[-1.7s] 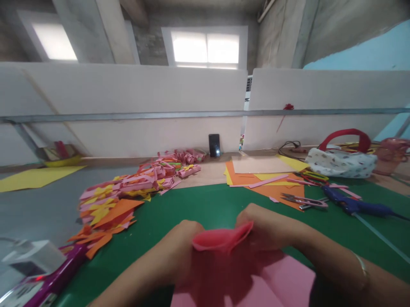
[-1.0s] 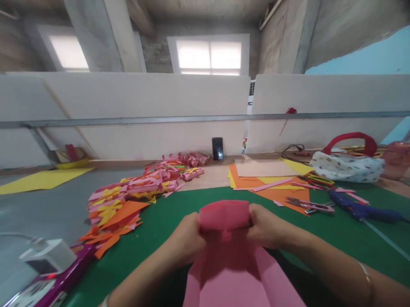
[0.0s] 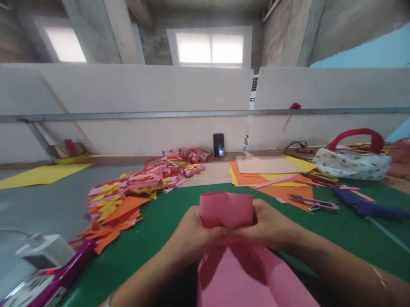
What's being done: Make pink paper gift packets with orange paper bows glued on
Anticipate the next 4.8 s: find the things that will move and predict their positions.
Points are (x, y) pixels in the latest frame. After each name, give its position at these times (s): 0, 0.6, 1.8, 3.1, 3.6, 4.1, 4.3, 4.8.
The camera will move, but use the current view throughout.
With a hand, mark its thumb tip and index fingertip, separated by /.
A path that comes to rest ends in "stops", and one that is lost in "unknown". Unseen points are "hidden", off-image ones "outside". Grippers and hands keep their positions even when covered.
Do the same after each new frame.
pink paper sheet: (236, 260) (235, 262) (247, 266) (244, 271) (243, 271) (241, 271) (240, 272) (248, 276)
left hand: (230, 233)/(231, 224) (224, 228)/(229, 222) (231, 225)/(230, 233) unknown
right hand: (235, 238)/(231, 232) (249, 244)/(231, 242) (248, 226)/(241, 232) (246, 224)/(250, 223) (245, 225)/(240, 226) (248, 227)/(237, 226) (243, 231)/(238, 233) (246, 229)/(249, 235)

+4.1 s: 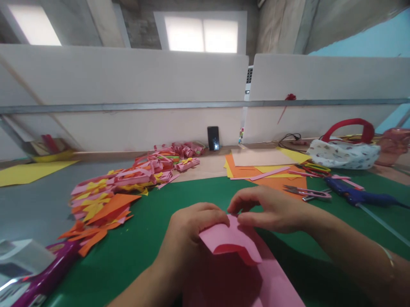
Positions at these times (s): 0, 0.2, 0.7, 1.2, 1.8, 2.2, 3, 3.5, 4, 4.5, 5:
pink paper sheet: (236, 266) (235, 267) (243, 270) (247, 269) (252, 271) (257, 276) (249, 278) (242, 281) (239, 284) (254, 283) (253, 285)
left hand: (225, 235)/(234, 231) (224, 231)/(234, 234) (223, 237)/(240, 238) (211, 230)/(229, 227) (219, 233)/(225, 242) (223, 239)/(222, 229) (216, 235)/(214, 240) (200, 247)/(197, 261) (205, 256)/(202, 261) (209, 242)/(211, 253) (221, 231)/(228, 220)
right hand: (243, 221)/(232, 220) (238, 225)/(233, 226) (241, 222)/(244, 228) (247, 219)/(248, 226) (247, 218)/(243, 227) (242, 225)/(240, 233) (233, 228)/(238, 236) (248, 233)/(249, 242) (243, 240)/(245, 246) (251, 242)/(246, 248) (235, 234)/(237, 239)

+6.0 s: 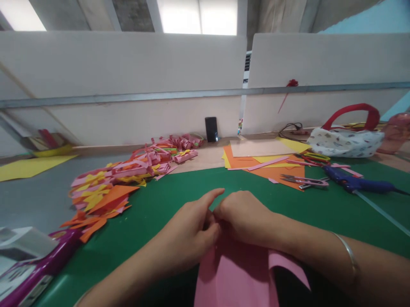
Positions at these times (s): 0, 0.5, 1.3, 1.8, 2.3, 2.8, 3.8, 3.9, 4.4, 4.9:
pink paper sheet: (238, 271) (222, 245) (220, 250) (246, 252) (240, 271) (229, 260) (232, 255) (221, 245) (221, 239) (220, 236)
left hand: (219, 219)/(224, 192) (209, 188)/(229, 210) (209, 189)/(219, 213) (216, 181)/(237, 202) (209, 222)/(212, 232) (195, 220)/(201, 227) (215, 212)/(206, 229) (211, 202)/(207, 216) (212, 193)/(216, 192) (207, 196)/(216, 195)
right hand: (226, 222)/(224, 229) (221, 216)/(211, 227) (218, 221)/(208, 231) (229, 208)/(232, 219) (214, 224)/(223, 225) (232, 214)/(234, 224) (237, 206)/(241, 212) (240, 199)/(242, 207) (241, 203)/(240, 212) (247, 210)/(241, 215)

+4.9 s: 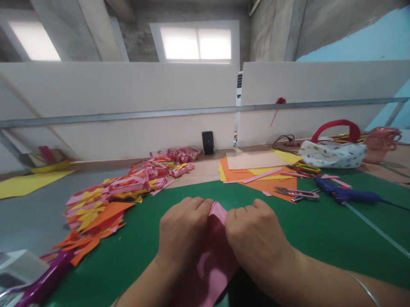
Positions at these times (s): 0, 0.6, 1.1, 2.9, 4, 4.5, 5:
pink paper sheet: (213, 254) (212, 260) (212, 263) (220, 190) (212, 208) (213, 208) (214, 205)
right hand: (240, 226)/(234, 232) (239, 228)/(232, 234) (228, 229)/(230, 238) (231, 217)/(225, 221) (230, 215)/(226, 213) (230, 220)/(224, 211) (231, 211)/(230, 207)

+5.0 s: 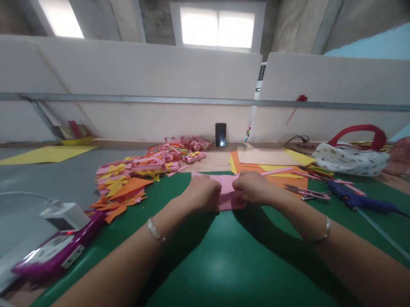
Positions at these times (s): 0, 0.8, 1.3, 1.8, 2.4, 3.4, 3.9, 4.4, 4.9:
pink paper sheet: (227, 191) hidden hidden (220, 179) (225, 171) (232, 173) (230, 172) (235, 169) (238, 171)

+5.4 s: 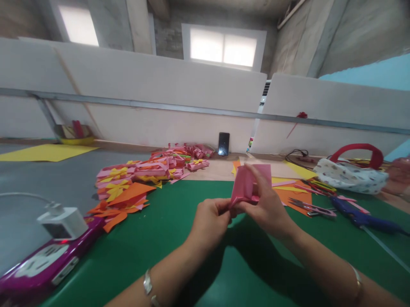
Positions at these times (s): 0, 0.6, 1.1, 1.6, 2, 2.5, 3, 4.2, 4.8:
pink paper sheet: (249, 185) (250, 185) (243, 182) (246, 183) (248, 187) (250, 189) (252, 196) (248, 189) (232, 173)
left hand: (246, 211)/(248, 207) (242, 212)/(246, 217) (240, 213)/(243, 215) (234, 209)/(239, 212) (228, 204)/(229, 192) (224, 205)/(229, 206) (226, 207)/(231, 209) (239, 210)/(240, 199) (233, 200)/(230, 196)
right hand: (237, 202)/(245, 165) (239, 203)/(248, 161) (248, 203)/(247, 161) (242, 203)/(244, 162) (247, 193)/(244, 169) (250, 196)/(244, 168) (247, 201)/(240, 164) (247, 200)/(255, 155) (263, 177)/(276, 146)

